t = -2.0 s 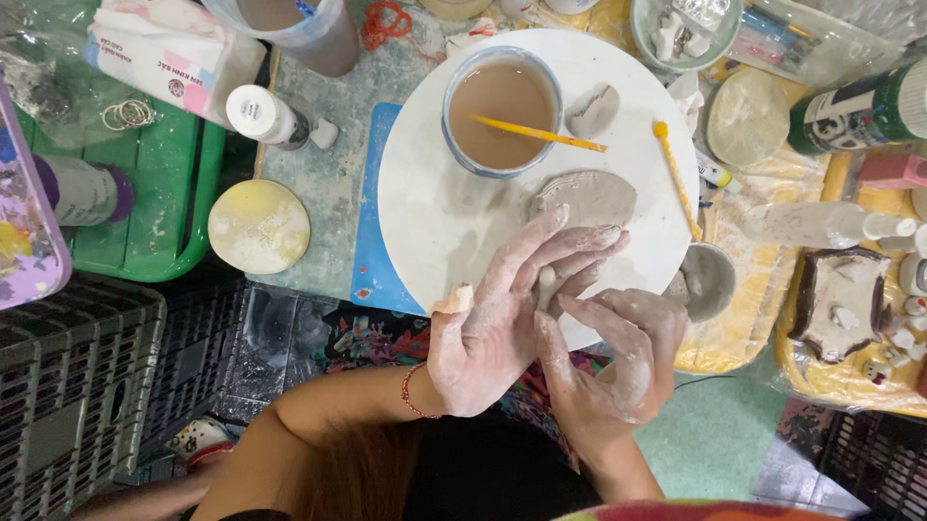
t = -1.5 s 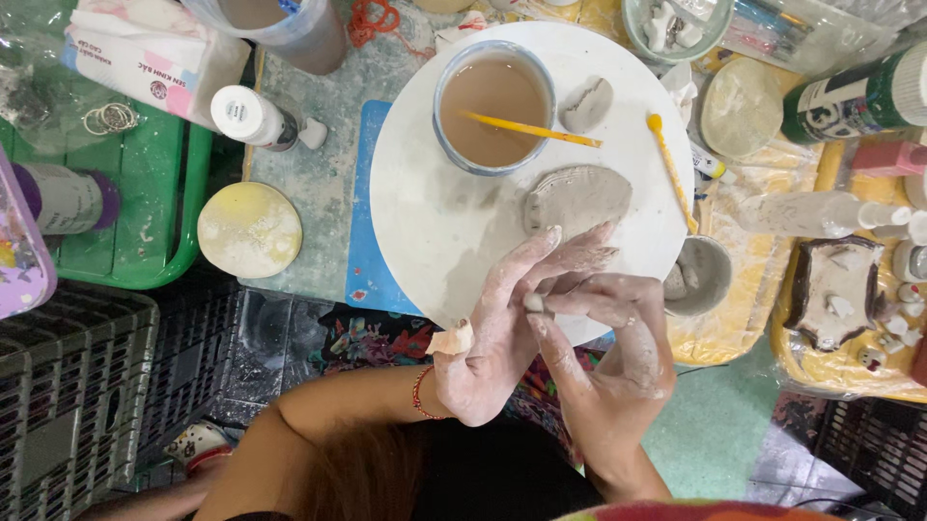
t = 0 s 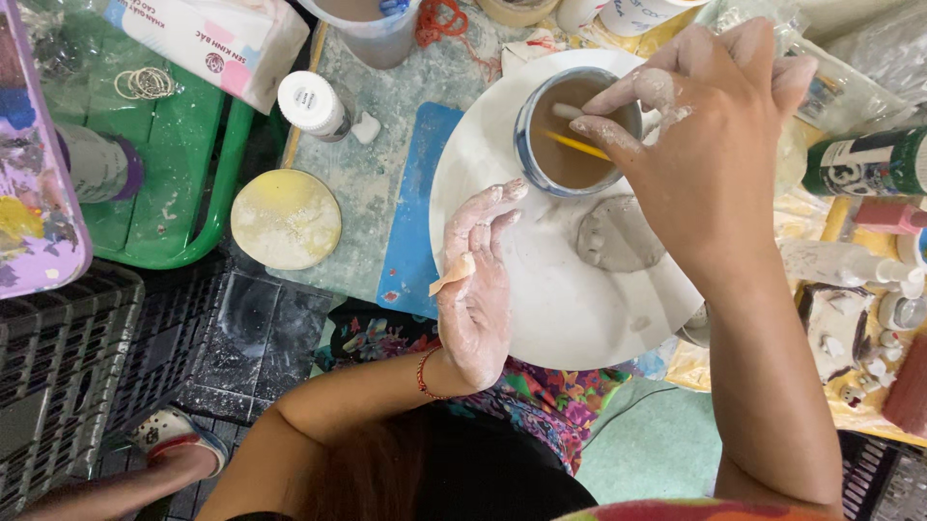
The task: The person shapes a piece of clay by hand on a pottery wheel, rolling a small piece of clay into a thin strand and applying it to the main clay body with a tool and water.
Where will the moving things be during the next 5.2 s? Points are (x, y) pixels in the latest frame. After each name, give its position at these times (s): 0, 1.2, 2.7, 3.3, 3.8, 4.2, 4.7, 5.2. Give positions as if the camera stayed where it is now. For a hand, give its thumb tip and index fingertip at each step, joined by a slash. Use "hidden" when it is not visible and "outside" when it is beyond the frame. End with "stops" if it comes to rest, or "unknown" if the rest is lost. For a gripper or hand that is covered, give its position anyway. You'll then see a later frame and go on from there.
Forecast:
small rolled clay strand: (569, 111) (633, 277) (657, 289) (642, 285) hidden hidden hidden hidden
yellow sculpting tool with paddle end: (746, 237) (746, 237) (746, 237) (746, 237) (695, 294) (712, 329) (726, 360) (693, 339)
oval grey clay slab: (620, 234) (620, 234) (620, 234) (620, 234) (657, 231) (652, 233) (647, 239) (644, 235)
round white pottery wheel: (577, 210) (577, 210) (577, 210) (577, 210) (597, 212) stops
left hand: (463, 269)/(496, 203) (486, 263)/(516, 205) (621, 275)/(682, 254) (588, 326)/(639, 253) (587, 291)/(668, 260) (606, 288)/(663, 275) (573, 291)/(661, 260) (601, 293)/(659, 271)
right hand: (600, 139)/(619, 123) (634, 300)/(657, 289) (656, 316)/(668, 306) (724, 270)/(750, 288) (702, 308)/(726, 309) (713, 339)/(721, 330) (709, 353)/(727, 350) (701, 346)/(693, 332)

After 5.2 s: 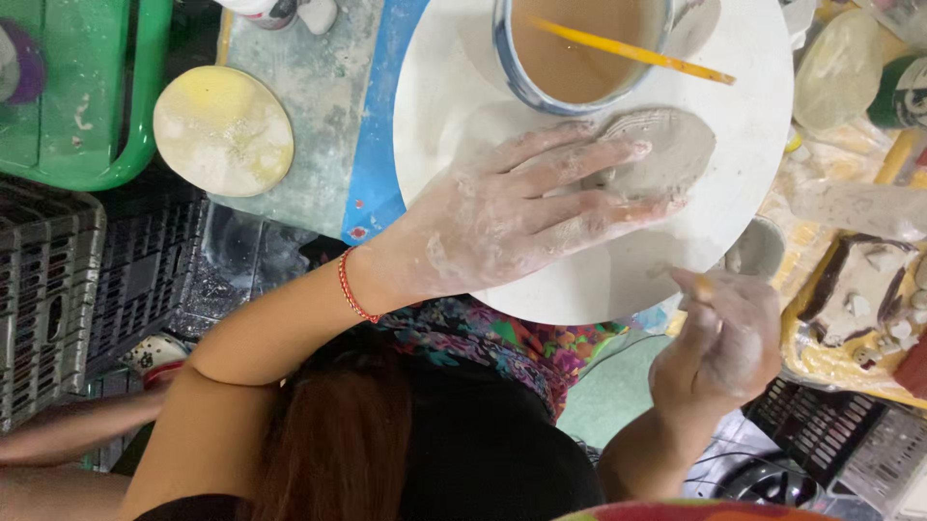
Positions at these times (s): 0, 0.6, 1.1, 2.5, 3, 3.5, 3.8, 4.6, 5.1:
yellow sculpting tool with paddle end: (698, 288) (629, 281) (654, 286) (645, 242) (651, 245) (673, 268) (670, 267) (696, 282) (680, 280)
left hand: (592, 227)/(669, 201) (600, 212)/(688, 194) (616, 200)/(705, 205) (584, 224)/(658, 198) (588, 206)/(677, 201) (594, 211)/(679, 195) (589, 219)/(678, 193) (599, 217)/(684, 197) (599, 213)/(684, 196)
right hand: (705, 295)/(698, 278) (619, 264)/(632, 259) (643, 260)/(660, 263) (651, 252)/(655, 252) (648, 246)/(663, 251) (652, 244)/(664, 248) (651, 251)/(660, 259) (704, 279)/(718, 285) (672, 261)/(697, 276)

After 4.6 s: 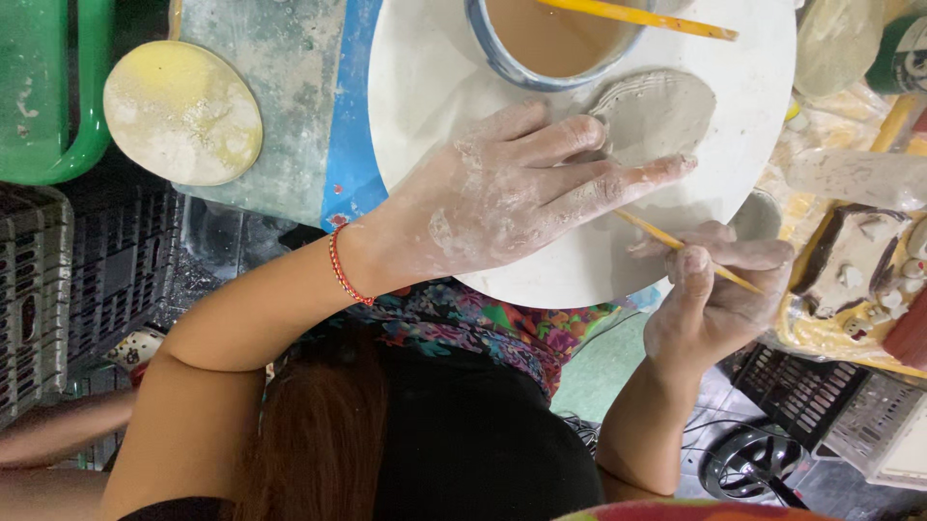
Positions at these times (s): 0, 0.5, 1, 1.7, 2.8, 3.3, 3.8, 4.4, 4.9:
yellow sculpting tool with paddle end: (688, 250) (672, 249) (757, 149) (757, 28) stops
thin yellow paintbrush: (637, 16) (637, 16) (637, 16) (661, 5) (654, 222) (654, 232) (669, 231) (689, 220) (677, 211)
oval grey clay slab: (653, 119) (657, 112) (652, 125) (663, 122) (673, 87) (672, 97) stops
left hand: (584, 183)/(677, 156) (584, 179)/(677, 155) (563, 204)/(626, 175) (569, 211)/(639, 176) (583, 175)/(664, 138) (581, 182)/(663, 144) (582, 173)/(660, 141) (583, 169)/(658, 141) (585, 178)/(660, 146)
right hand: (697, 247)/(711, 253) (664, 229)/(690, 244) (754, 161)/(781, 166) (814, 18)/(842, 27) (666, 234)/(689, 239) (656, 235)/(675, 245) (681, 241)/(704, 244) (699, 230)/(714, 237) (681, 218)/(691, 226)

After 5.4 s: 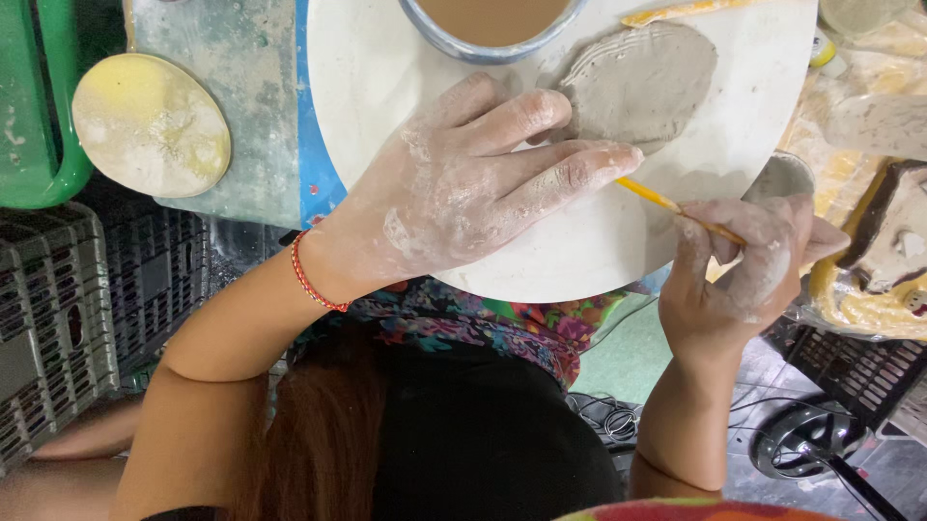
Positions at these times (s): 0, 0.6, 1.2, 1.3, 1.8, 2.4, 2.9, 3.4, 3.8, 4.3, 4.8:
thin yellow paintbrush: (676, 208) (689, 197) (694, 183) (694, 181) (694, 179) (706, 187) (715, 179) (710, 171) (701, 178) (697, 190) (711, 197)
left hand: (550, 179)/(622, 142) (544, 177)/(611, 141) (549, 177)/(613, 144) (545, 179)/(610, 143) (541, 179)/(615, 143) (548, 175)/(620, 141) (556, 164)/(640, 141) (563, 170)/(641, 142) (563, 174)/(641, 147) (557, 172)/(640, 141) (576, 201)/(664, 149)
right hand: (689, 213)/(699, 219) (698, 202)/(716, 197) (699, 201)/(711, 194) (697, 196)/(710, 196) (696, 190)/(709, 196) (727, 210)/(736, 205) (726, 191)/(737, 189) (727, 187)/(739, 184) (708, 200)/(722, 197) (714, 216)/(723, 211) (731, 219)/(747, 214)

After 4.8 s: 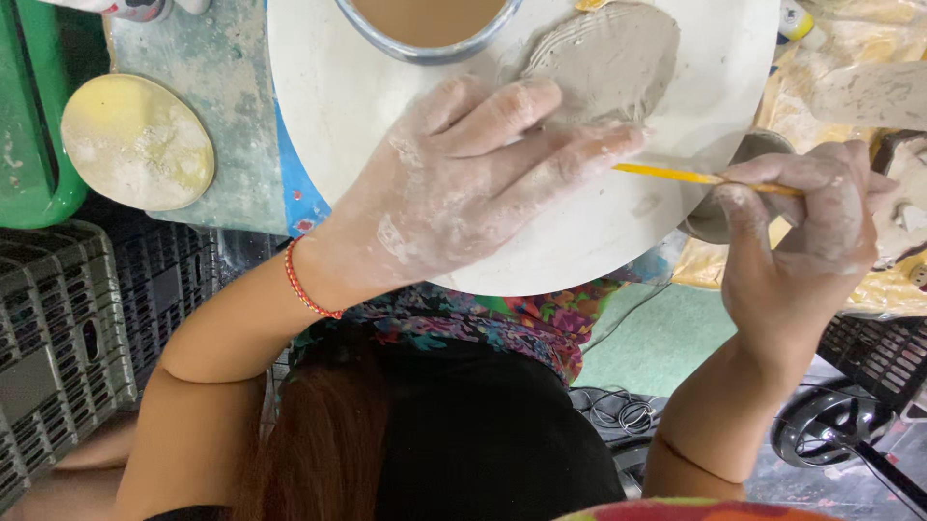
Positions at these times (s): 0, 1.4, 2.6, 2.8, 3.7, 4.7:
thin yellow paintbrush: (707, 178) (722, 146) (696, 169) (694, 161) (687, 182) (689, 159)
oval grey clay slab: (603, 65) (612, 89) (593, 97) (594, 98) (586, 102) (591, 105)
left hand: (557, 190)/(637, 130) (529, 180)/(601, 154) (549, 187)/(616, 146) (549, 191)/(615, 150) (539, 175)/(609, 142) (541, 192)/(607, 150)
right hand: (731, 199)/(744, 192) (730, 155)/(755, 148) (715, 179)/(728, 174) (710, 177)/(727, 176) (713, 201)/(723, 195) (705, 163)/(733, 164)

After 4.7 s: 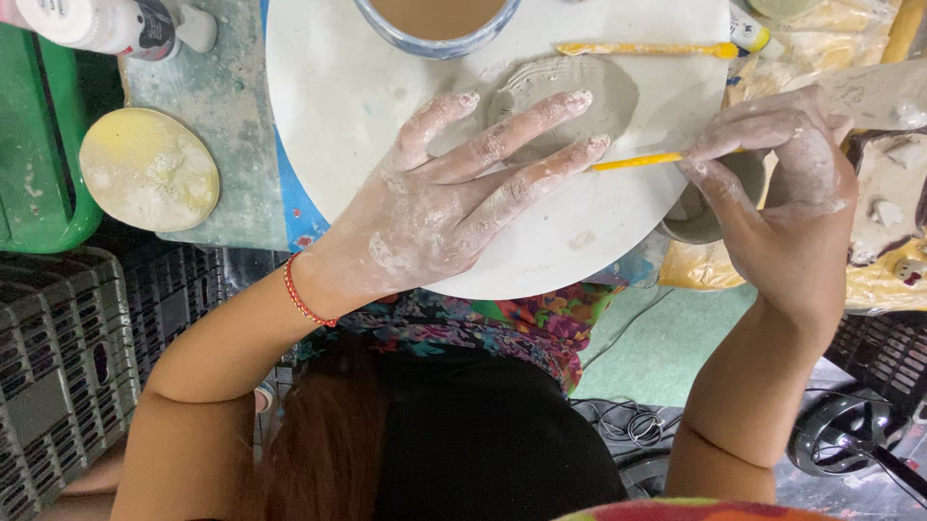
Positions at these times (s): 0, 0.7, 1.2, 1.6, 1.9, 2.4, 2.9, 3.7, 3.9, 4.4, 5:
thin yellow paintbrush: (669, 156) (660, 155) (663, 160) (674, 159) (658, 163) (658, 139) (667, 142) (666, 160) (657, 144) (661, 147) (637, 171)
left hand: (524, 193)/(582, 148) (521, 180)/(580, 140) (513, 169)/(580, 149) (510, 177)/(580, 147) (510, 175)/(584, 143) (513, 181)/(584, 141) (512, 178)/(586, 141) (503, 171)/(582, 148) (504, 176)/(579, 150) (505, 175)/(578, 148) (498, 159)/(576, 137)
right hand: (685, 159)/(711, 158) (702, 164)/(700, 154) (706, 170)/(704, 164) (714, 171)/(706, 161) (704, 180)/(697, 167) (706, 156)/(696, 130) (716, 161)/(703, 132) (710, 161)/(711, 145) (704, 148)/(691, 135) (703, 147)/(700, 143) (671, 170)/(675, 175)

